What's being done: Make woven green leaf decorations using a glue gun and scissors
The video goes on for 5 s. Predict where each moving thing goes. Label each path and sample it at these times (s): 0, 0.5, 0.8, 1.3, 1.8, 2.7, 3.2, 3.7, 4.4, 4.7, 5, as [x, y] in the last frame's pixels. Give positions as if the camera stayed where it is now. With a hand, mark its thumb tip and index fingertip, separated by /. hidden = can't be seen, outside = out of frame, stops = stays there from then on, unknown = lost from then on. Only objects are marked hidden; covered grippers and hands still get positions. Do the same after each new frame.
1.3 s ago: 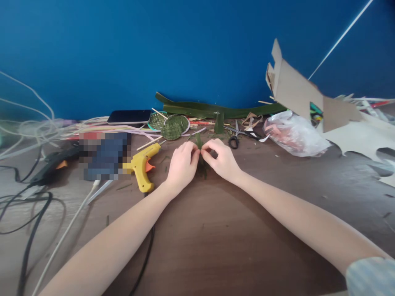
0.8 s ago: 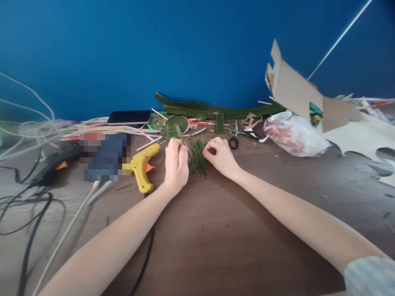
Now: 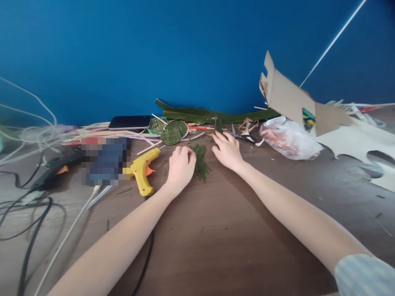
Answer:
wide green leaf piece: [218, 127] [189, 132] [182, 138] [196, 148] [195, 153] [177, 145] [184, 148] [196, 151] [184, 147] [182, 147] [187, 149]
left hand: [192, 154]/[194, 157] [183, 144]/[187, 142] [187, 149]/[184, 146] [197, 157]/[197, 155] [198, 154]/[198, 153] [180, 146]/[187, 148] [187, 149]/[189, 145] [198, 155]/[199, 152] [192, 150]/[193, 148] [186, 148]/[188, 145] [191, 151]/[193, 150]
right hand: [215, 146]/[210, 136] [204, 155]/[189, 146] [202, 162]/[191, 163] [202, 154]/[204, 158] [202, 156]/[203, 161] [206, 148]/[204, 155] [204, 153]/[204, 147] [203, 153]/[204, 157] [204, 151]/[206, 155] [202, 155]/[204, 158] [203, 153]/[204, 151]

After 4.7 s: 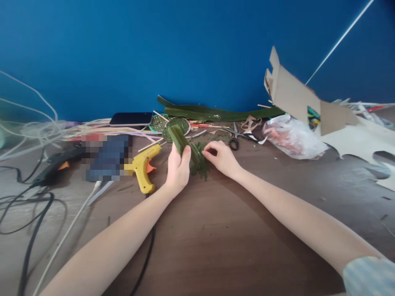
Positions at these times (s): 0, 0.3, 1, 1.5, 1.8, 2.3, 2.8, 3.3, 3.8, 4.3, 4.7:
wide green leaf piece: [183, 144] [189, 146] [197, 148] [186, 143] [186, 142] [197, 146] [198, 146] [189, 141] [197, 145] stops
left hand: [188, 145]/[189, 142] [192, 149]/[194, 148] [199, 153]/[201, 152] [191, 147]/[192, 147] [191, 149]/[193, 148] [198, 153]/[202, 149] [199, 153]/[201, 152] [193, 149]/[194, 151] [198, 152]/[201, 150] [200, 153]/[202, 152] [201, 154]/[199, 160]

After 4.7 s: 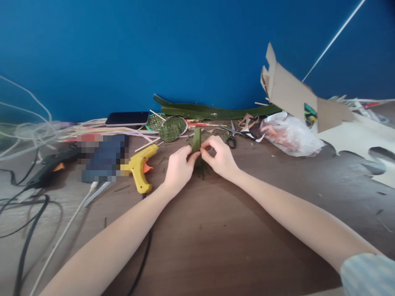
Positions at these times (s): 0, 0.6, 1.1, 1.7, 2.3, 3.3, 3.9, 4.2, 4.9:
wide green leaf piece: [197, 144] [198, 143] [194, 140] [193, 140] [197, 143] [186, 140] [196, 143] [188, 141] [195, 144]
left hand: [198, 153]/[196, 159] [197, 153]/[189, 162] [187, 148]/[188, 156] [189, 148]/[191, 152] [198, 152]/[195, 158] [188, 148]/[188, 154] [196, 153]/[192, 160] [192, 150]/[191, 156] [195, 152]/[191, 159]

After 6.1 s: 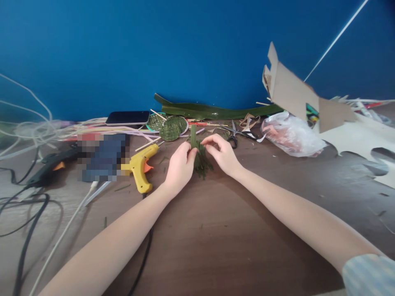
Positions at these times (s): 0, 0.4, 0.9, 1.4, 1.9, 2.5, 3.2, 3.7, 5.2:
bunch of thin green leaf strips: [201, 161] [201, 161] [201, 161] [201, 161] [201, 161] [201, 161] [201, 161] [201, 161] [215, 134]
black-handled scissors: [234, 136] [234, 136] [234, 136] [234, 136] [234, 136] [234, 136] [234, 136] [234, 136] [241, 130]
left hand: [193, 151]/[191, 158] [197, 153]/[194, 160] [197, 152]/[196, 157] [188, 147]/[189, 152] [194, 149]/[193, 156] [198, 153]/[198, 156] [187, 146]/[189, 149] [191, 151]/[189, 156] [187, 156]/[193, 153]
right hand: [207, 147]/[204, 146] [202, 150]/[202, 153] [203, 150]/[204, 153] [204, 150]/[205, 153] [205, 146]/[202, 149] [203, 150]/[203, 154] [205, 148]/[205, 151] [205, 152]/[206, 151] [221, 142]/[211, 140]

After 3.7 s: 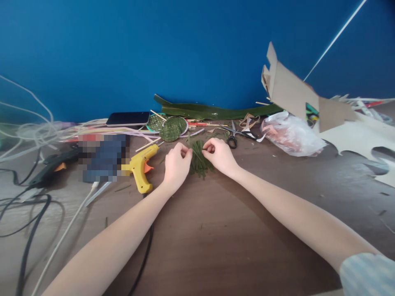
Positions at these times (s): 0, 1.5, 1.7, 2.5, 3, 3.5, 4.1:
bunch of thin green leaf strips: [199, 159] [213, 135] [215, 137] [219, 141] stops
thin green leaf strip: hidden hidden hidden hidden hidden [219, 125] [197, 164]
black-handled scissors: [233, 136] [240, 130] [235, 132] stops
left hand: [190, 151]/[189, 156] [186, 157]/[192, 153] [186, 156]/[192, 153] [184, 155]/[191, 152] [184, 154]/[190, 152] [185, 154]/[191, 151] [187, 159]/[194, 153]
right hand: [205, 152]/[205, 151] [221, 142]/[211, 140] [221, 142]/[211, 136] [221, 144]/[223, 139] [223, 141]/[226, 142] [222, 137]/[224, 138] [201, 172]/[207, 170]

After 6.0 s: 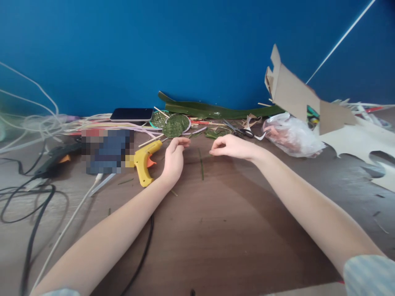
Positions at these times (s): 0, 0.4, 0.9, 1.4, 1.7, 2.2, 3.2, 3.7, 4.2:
left hand: [182, 149]/[189, 143] [181, 149]/[187, 141] [184, 152]/[199, 148] [183, 156]/[199, 159] [183, 158]/[201, 162] stops
right hand: [211, 153]/[214, 155] [210, 157]/[216, 158] [208, 158]/[214, 158] [207, 159]/[213, 157] [207, 159]/[214, 157] [226, 134]/[228, 136] [233, 131]/[233, 132] [219, 131]/[223, 137] [227, 132]/[229, 137]

